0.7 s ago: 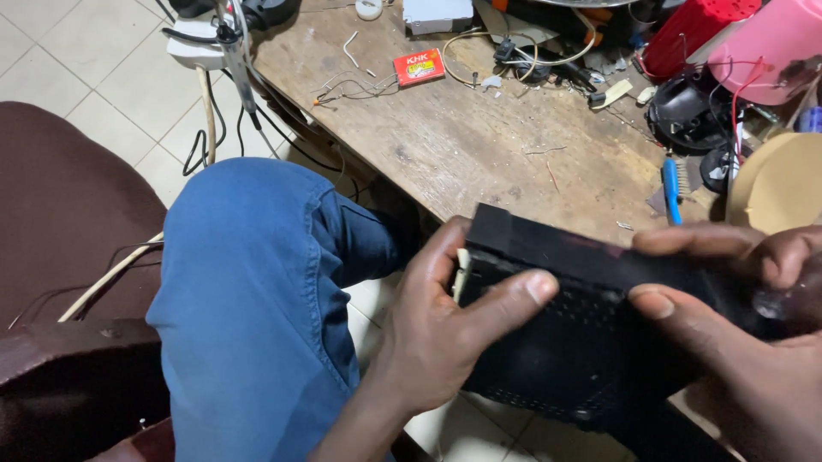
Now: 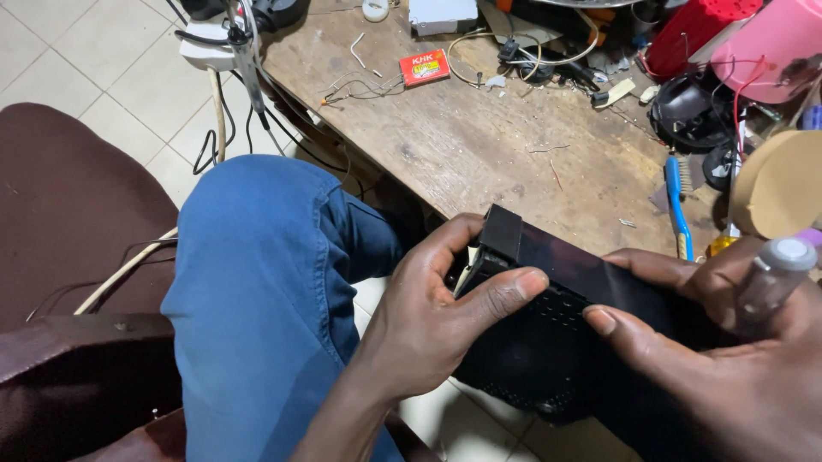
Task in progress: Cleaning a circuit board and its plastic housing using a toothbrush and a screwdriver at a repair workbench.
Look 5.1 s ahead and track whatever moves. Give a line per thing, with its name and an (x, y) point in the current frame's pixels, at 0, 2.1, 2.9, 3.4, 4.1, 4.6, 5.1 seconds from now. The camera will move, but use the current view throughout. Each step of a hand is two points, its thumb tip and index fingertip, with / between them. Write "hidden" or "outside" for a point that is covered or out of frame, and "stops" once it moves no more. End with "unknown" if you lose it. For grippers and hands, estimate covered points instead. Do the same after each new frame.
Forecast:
black set-top box with red label: (584, 327) (632, 226) (599, 295) (599, 305) (575, 346) (591, 331) (641, 256)
left hand: (537, 271)/(520, 244) (484, 231)/(484, 171) (493, 232)/(449, 146) (501, 238)/(471, 173) (377, 182)/(493, 208) (457, 182)/(498, 187) (689, 142)/(623, 125)
right hand: (602, 315)/(705, 310) (785, 216)/(736, 289) (650, 248)/(681, 220) (651, 243)/(694, 220) (644, 258)/(684, 201) (640, 262)/(648, 251) (801, 217)/(763, 182)

